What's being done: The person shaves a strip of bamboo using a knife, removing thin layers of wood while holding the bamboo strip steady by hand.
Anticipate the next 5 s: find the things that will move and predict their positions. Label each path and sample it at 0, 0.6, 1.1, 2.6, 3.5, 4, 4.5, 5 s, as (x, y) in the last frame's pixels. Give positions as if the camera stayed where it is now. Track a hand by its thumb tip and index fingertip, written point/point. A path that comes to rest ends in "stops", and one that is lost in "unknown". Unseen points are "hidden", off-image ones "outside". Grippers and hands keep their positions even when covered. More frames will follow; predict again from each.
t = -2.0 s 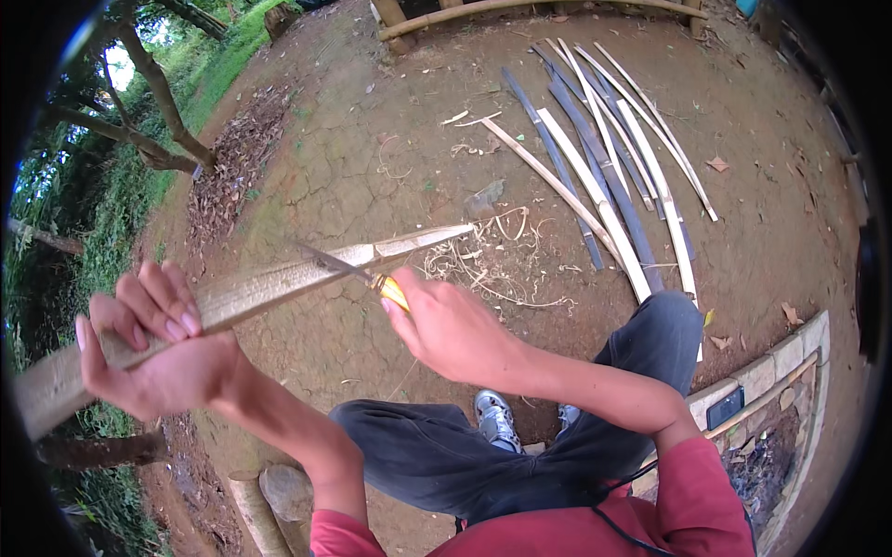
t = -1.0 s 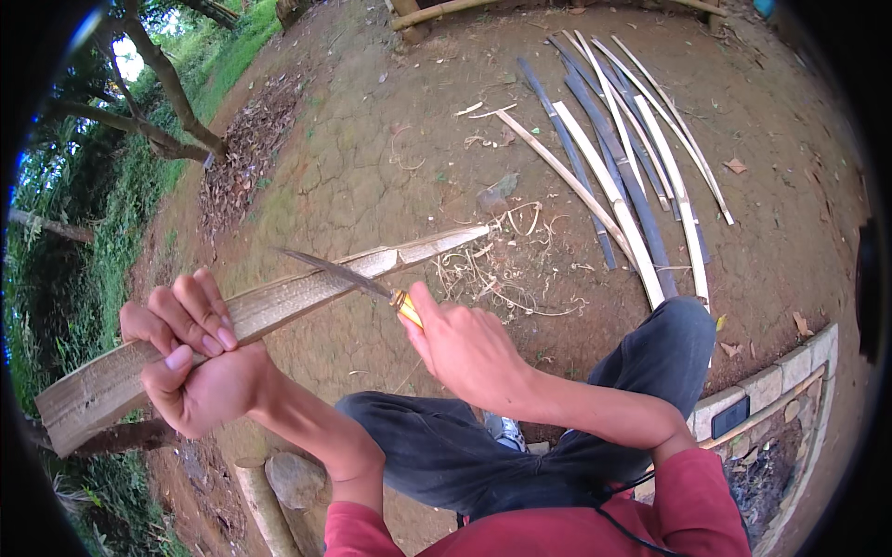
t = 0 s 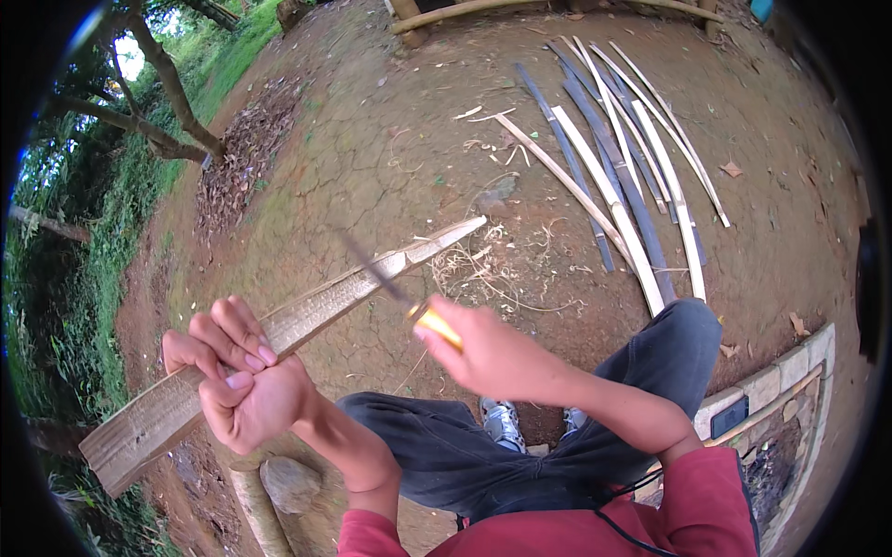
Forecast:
long pale bamboo strip: (293, 323) (300, 325) (299, 324) (298, 322) (296, 318) (303, 309) (320, 312) (313, 333)
yellow-handled knife: (399, 294) (425, 297) (388, 296) (399, 269) (405, 271) (412, 268) (420, 265) (364, 313)
left hand: (236, 373)/(216, 371) (236, 382)/(215, 376) (241, 380)/(219, 375) (232, 370)/(209, 370) (235, 376)/(211, 370) (234, 366)/(213, 364) (249, 376)/(227, 375) (259, 392)/(232, 388)
right hand: (425, 334)/(437, 327) (429, 318)/(444, 310) (420, 331)/(435, 317) (415, 296)/(432, 290) (416, 306)/(423, 298) (423, 308)/(435, 311) (445, 288)/(458, 282) (408, 342)/(423, 329)

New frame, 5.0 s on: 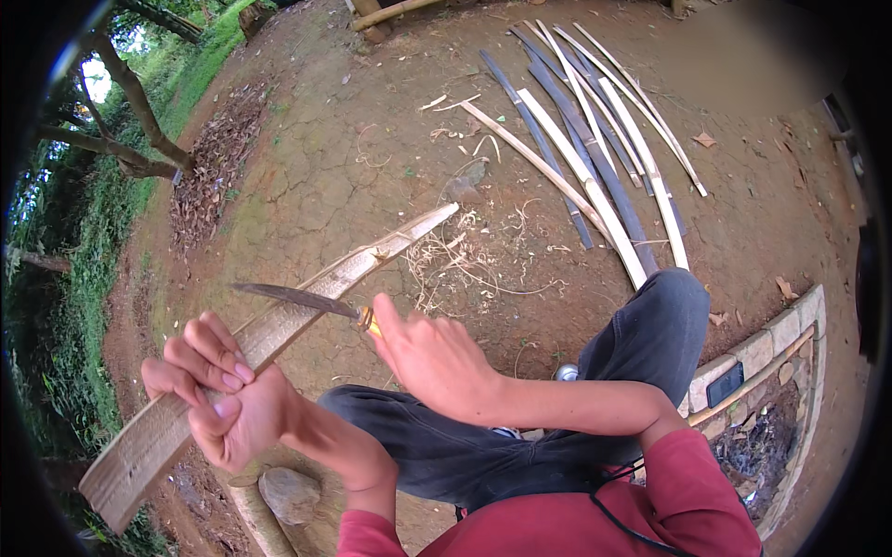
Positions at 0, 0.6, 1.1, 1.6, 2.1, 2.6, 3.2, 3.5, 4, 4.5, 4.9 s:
long pale bamboo strip: (275, 329) (259, 336) (255, 328) (260, 326) (265, 329) (276, 342) (264, 327) (260, 335) (258, 334) (260, 321) (279, 323)
yellow-handled knife: (334, 306) (342, 303) (373, 264) (382, 260) (387, 256) (349, 312) (361, 286) (365, 286) (349, 297) (375, 272) (391, 258)
left hand: (224, 397)/(197, 395) (211, 398)/(187, 393) (205, 390)/(182, 387) (202, 387)/(181, 391) (216, 395)/(191, 392) (193, 432)/(176, 434) (169, 404)/(161, 412) (172, 400)/(165, 411) (170, 390)/(163, 408) (167, 381)/(161, 401) (182, 407)/(172, 420)
right hand: (383, 333)/(397, 318) (369, 332)/(386, 318) (380, 302)/(395, 306) (392, 303)/(406, 302) (415, 278)/(427, 265) (390, 335)/(406, 322) (396, 314)/(410, 305) (394, 307)/(409, 299) (380, 325)/(397, 310) (385, 305)/(396, 301) (425, 281)/(438, 270)

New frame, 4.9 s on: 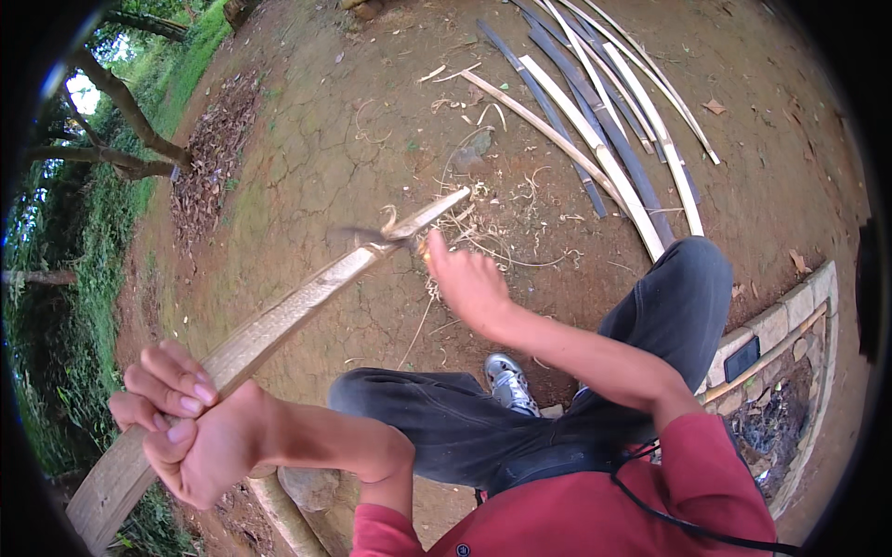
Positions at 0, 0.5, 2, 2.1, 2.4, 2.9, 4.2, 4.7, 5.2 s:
long pale bamboo strip: (276, 323) (271, 323) (241, 325) (237, 321) (231, 317) (237, 314) (302, 266) (303, 264) (294, 257)
yellow-handled knife: (394, 241) (409, 270) (448, 245) (444, 240) (443, 239) (422, 261) (441, 239) (404, 260) (404, 264)
left hand: (180, 425)/(172, 438) (173, 418)/(165, 428) (163, 409)/(152, 415) (160, 405)/(147, 410) (157, 363)/(138, 310) (193, 320)/(234, 311) (186, 308)/(223, 310) (176, 296)/(216, 307) (173, 280)/(208, 293)
right hand: (431, 263)/(444, 250) (431, 282)/(440, 271) (464, 265)/(472, 258) (464, 264)/(471, 257) (462, 257)/(470, 249) (441, 287)/(449, 290) (454, 264)/(457, 262) (446, 267)/(449, 266) (410, 273)/(419, 269)

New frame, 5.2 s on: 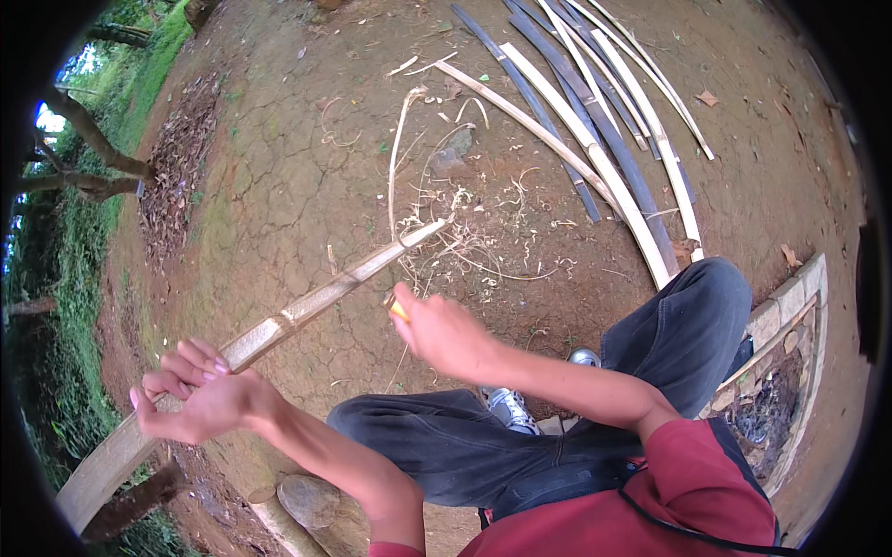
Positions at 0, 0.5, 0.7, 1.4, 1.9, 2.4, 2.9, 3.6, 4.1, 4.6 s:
long pale bamboo strip: (265, 336) (255, 336) (264, 333) (263, 321) (258, 317) (264, 316) (259, 315) (252, 310) (256, 312) (242, 341)
yellow-handled knife: (392, 301) (408, 255) (379, 292) (426, 251) (396, 264) (384, 276) (402, 266) (455, 236) (446, 231) (451, 263)
left hand: (136, 395)/(178, 398) (132, 387)/(170, 394) (131, 386)/(172, 393) (126, 363)/(166, 377) (127, 355)/(162, 371) (125, 355)/(162, 369) (133, 348)/(163, 364) (132, 331)/(159, 327) (139, 336)/(160, 330) (111, 352)/(147, 377)
right hand: (400, 312)/(410, 304) (420, 284)/(425, 280) (407, 306)/(410, 295) (449, 269)/(447, 263) (434, 274)/(437, 269) (412, 283)/(416, 279) (414, 275)/(420, 273) (474, 247)/(475, 245) (457, 247)/(463, 246) (460, 289)/(470, 275)

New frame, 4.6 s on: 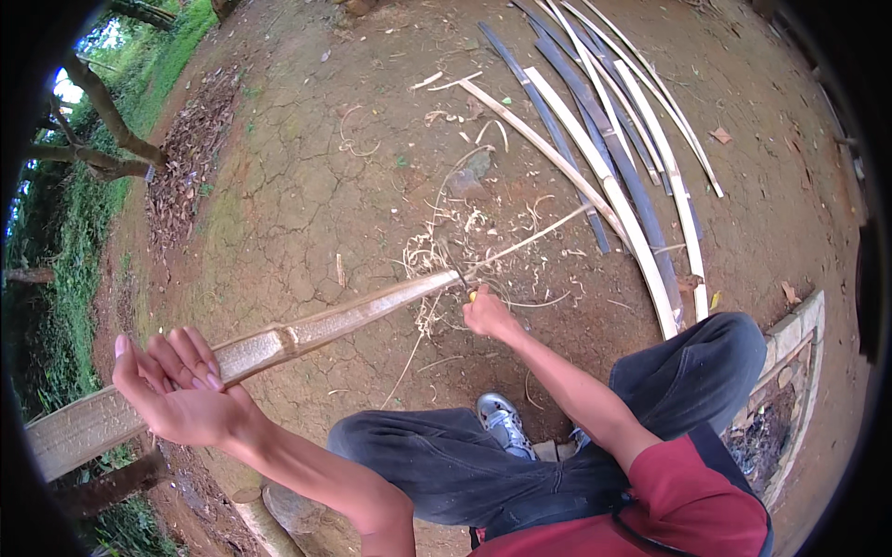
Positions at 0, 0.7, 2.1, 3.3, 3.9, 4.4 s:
long pale bamboo strip: (265, 348) (288, 331) stops
yellow-handled knife: (464, 281) (470, 283) (476, 278) (472, 283) (476, 279) (472, 260)
left hand: (119, 346)/(158, 377) (121, 337)/(166, 386) (127, 342)/(148, 387) (128, 350)/(146, 392) (119, 356)/(141, 348) (123, 350)/(145, 345)
right hand: (471, 307)/(482, 295) (480, 307)/(485, 307) (484, 289)/(488, 286) (485, 288)/(489, 285) (484, 285)/(490, 285) (478, 276)/(482, 275)

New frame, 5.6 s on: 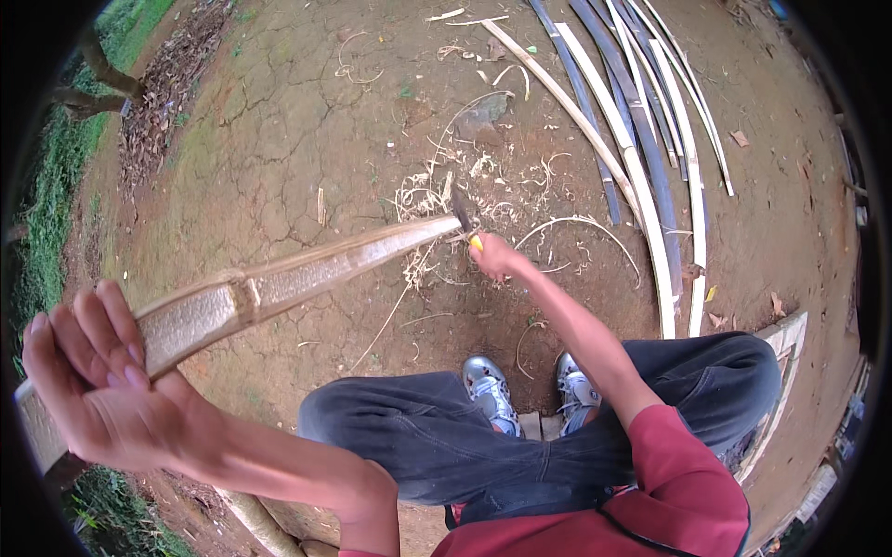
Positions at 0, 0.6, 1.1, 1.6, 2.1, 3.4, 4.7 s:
long pale bamboo strip: (254, 294) (253, 312) (240, 319) (225, 310) (221, 311) (216, 330) (243, 303)
left hand: (46, 322)/(84, 389) (39, 336)/(86, 397) (51, 334)/(91, 396) (50, 313)/(92, 384) (56, 310)/(95, 374) (62, 332)/(95, 382) (52, 331)/(81, 380)
right hand: (471, 249)/(471, 247) (480, 245)/(482, 236) (478, 235)/(482, 225) (473, 256)/(478, 257) (465, 269)/(481, 273) (467, 237)/(475, 232) (470, 246)/(477, 252)

